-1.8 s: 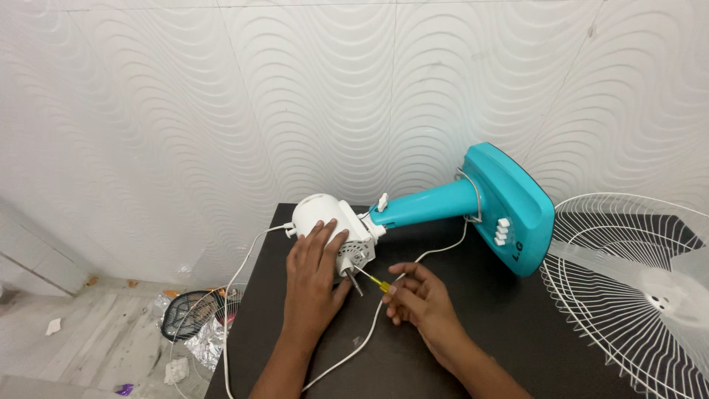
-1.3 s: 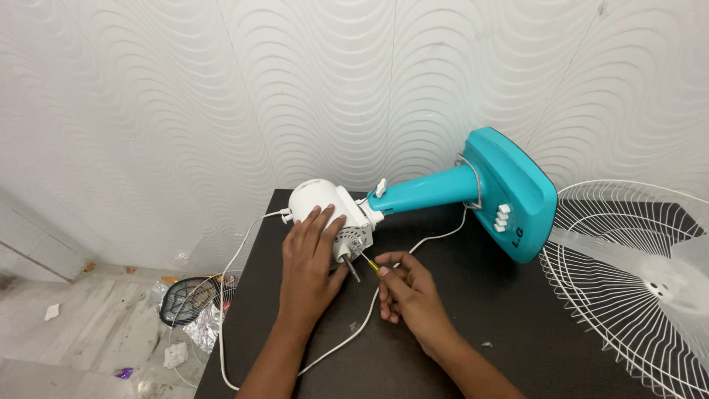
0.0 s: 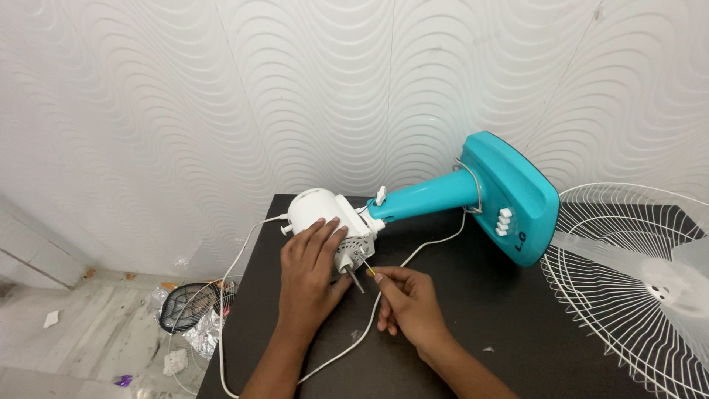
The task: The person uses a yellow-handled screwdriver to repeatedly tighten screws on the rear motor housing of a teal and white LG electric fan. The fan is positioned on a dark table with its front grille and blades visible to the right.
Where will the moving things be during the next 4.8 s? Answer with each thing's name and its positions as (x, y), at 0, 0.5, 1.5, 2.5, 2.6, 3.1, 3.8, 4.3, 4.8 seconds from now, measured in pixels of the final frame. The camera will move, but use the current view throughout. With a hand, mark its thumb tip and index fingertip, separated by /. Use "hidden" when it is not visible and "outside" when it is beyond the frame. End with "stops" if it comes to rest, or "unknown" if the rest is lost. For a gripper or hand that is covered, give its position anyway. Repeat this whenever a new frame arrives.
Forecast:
yellow-handled screwdriver: (372, 272) (371, 272) (382, 278) (383, 282) (384, 281) (388, 278) (358, 261) stops
right hand: (377, 277)/(369, 274) (376, 279)/(370, 273) (377, 281)/(376, 264) (370, 280)/(371, 264) (374, 280)/(371, 264) (378, 279)/(378, 266) (358, 261)/(361, 252) stops

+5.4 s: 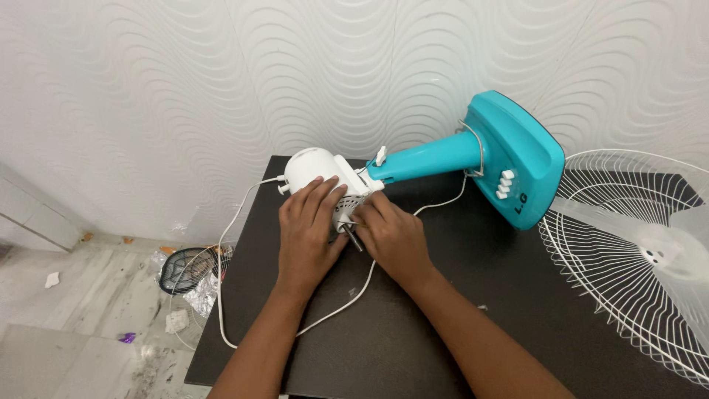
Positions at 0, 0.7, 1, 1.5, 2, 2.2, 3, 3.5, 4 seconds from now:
yellow-handled screwdriver: (353, 225) (363, 218) (359, 220) (379, 239) (374, 233) (373, 233) (387, 238) (388, 238) (380, 209)
right hand: (354, 222)/(359, 212) (357, 223)/(363, 213) (361, 224)/(355, 214) (386, 239)/(372, 233) (379, 235)/(370, 235) (377, 236)/(369, 236) (377, 240)/(374, 222) (377, 241)/(374, 225) (391, 208)/(379, 201)

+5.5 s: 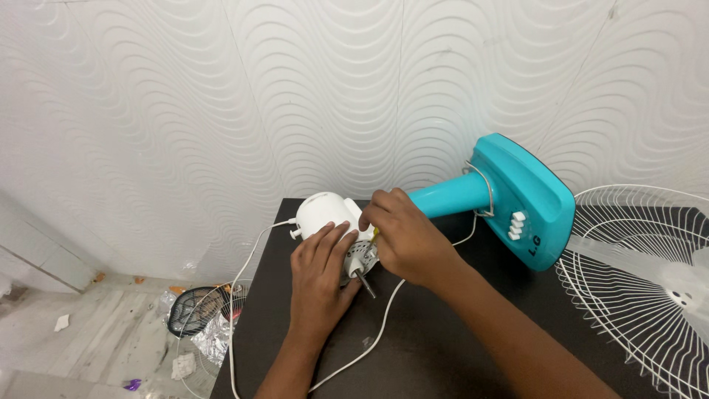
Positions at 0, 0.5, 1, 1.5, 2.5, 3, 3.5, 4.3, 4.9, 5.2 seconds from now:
yellow-handled screwdriver: (376, 234) (377, 235) (372, 239) (374, 236) (392, 241) (400, 243) (389, 279) (397, 284) (389, 275) (389, 276)
right hand: (388, 237)/(365, 228) (391, 236)/(370, 229) (384, 240)/(362, 232) (386, 237)/(366, 230) (380, 228)/(364, 221) (404, 247)/(399, 235) (394, 280)/(382, 286) (385, 286)/(381, 272) (389, 279)/(385, 274) (388, 277)/(384, 270)

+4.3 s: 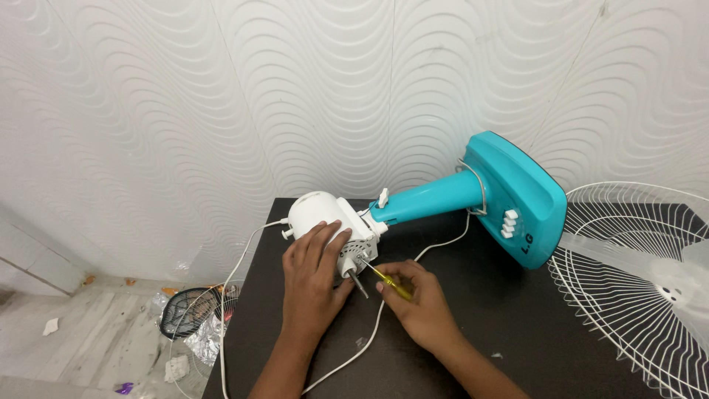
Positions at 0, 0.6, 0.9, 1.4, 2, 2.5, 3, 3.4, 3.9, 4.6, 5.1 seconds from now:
yellow-handled screwdriver: (390, 283) (382, 274) (382, 275) (395, 250) (382, 227) (371, 226) (368, 224) (370, 224) (385, 248) (377, 252) (439, 267)
left hand: (351, 281)/(346, 233) (353, 282)/(346, 234) (354, 281)/(347, 233) (352, 280)/(347, 234) (354, 280)/(347, 234) (353, 280)/(347, 234) (351, 281)/(347, 233) (352, 281)/(348, 234) (353, 280)/(347, 233) (351, 281)/(347, 235) (365, 283)/(373, 252)
right hand: (378, 285)/(374, 271) (382, 278)/(378, 272) (381, 275)/(377, 268) (382, 256)/(383, 239) (382, 225)/(382, 196) (371, 225)/(366, 193) (364, 219)/(360, 188) (368, 220)/(361, 188) (362, 270)/(369, 254) (359, 268)/(363, 255) (416, 279)/(418, 274)

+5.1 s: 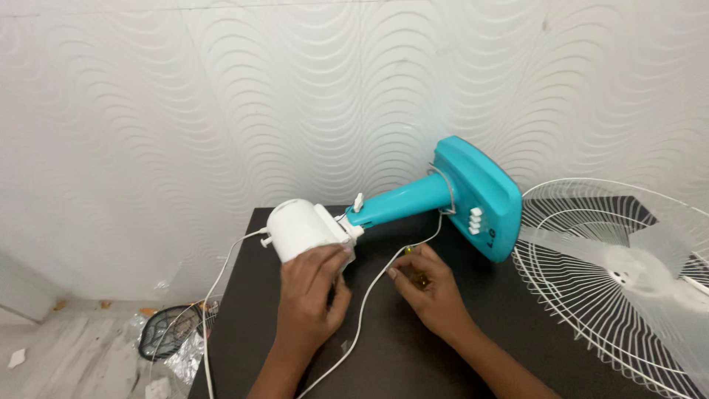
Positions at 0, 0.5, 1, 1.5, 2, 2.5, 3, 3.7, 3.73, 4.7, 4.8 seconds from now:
yellow-handled screwdriver: (412, 262) (433, 283) (441, 277) (435, 281) (525, 276) (592, 282) (591, 282) (431, 257) (419, 260) (370, 281) (368, 284)
left hand: (341, 283)/(347, 251) (409, 286)/(413, 276) (413, 284)/(415, 273) (411, 288)/(410, 277) (423, 300)/(423, 281) (421, 302)/(421, 284) (420, 301)/(421, 282) (357, 292)/(338, 251) (354, 295)/(330, 247) (334, 276)/(318, 226) (335, 279)/(322, 230)
right hand: (391, 275)/(392, 271) (413, 291)/(407, 287) (417, 288)/(414, 279) (414, 288)/(407, 281) (495, 292)/(497, 281) (561, 289)/(563, 287) (558, 286)/(556, 283) (430, 274)/(420, 242) (420, 273)/(410, 246) (366, 287)/(357, 274) (359, 287)/(351, 273)

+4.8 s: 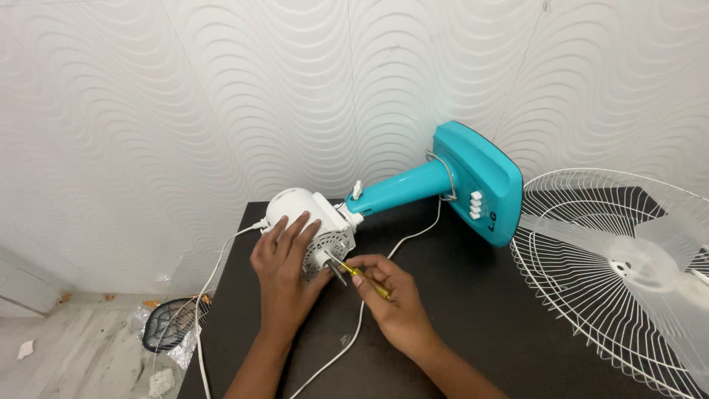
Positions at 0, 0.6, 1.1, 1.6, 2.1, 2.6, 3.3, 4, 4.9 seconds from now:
yellow-handled screwdriver: (363, 277) (354, 277) (358, 276) (357, 276) (354, 276) (352, 271) (352, 272) (347, 278) (355, 275)
left hand: (331, 272)/(316, 223) (335, 276)/(317, 228) (336, 277)/(316, 227) (339, 276)/(317, 226) (334, 276)/(317, 228) (336, 274)/(318, 227) (320, 275)/(306, 230) (335, 269)/(346, 271) (342, 264)/(351, 273)
right hand: (354, 280)/(347, 266) (348, 278)/(340, 267) (348, 277)/(340, 265) (346, 277)/(341, 262) (343, 275)/(344, 257) (338, 278)/(341, 259) (345, 271)/(345, 264) (354, 283)/(357, 285) (363, 294)/(363, 274)

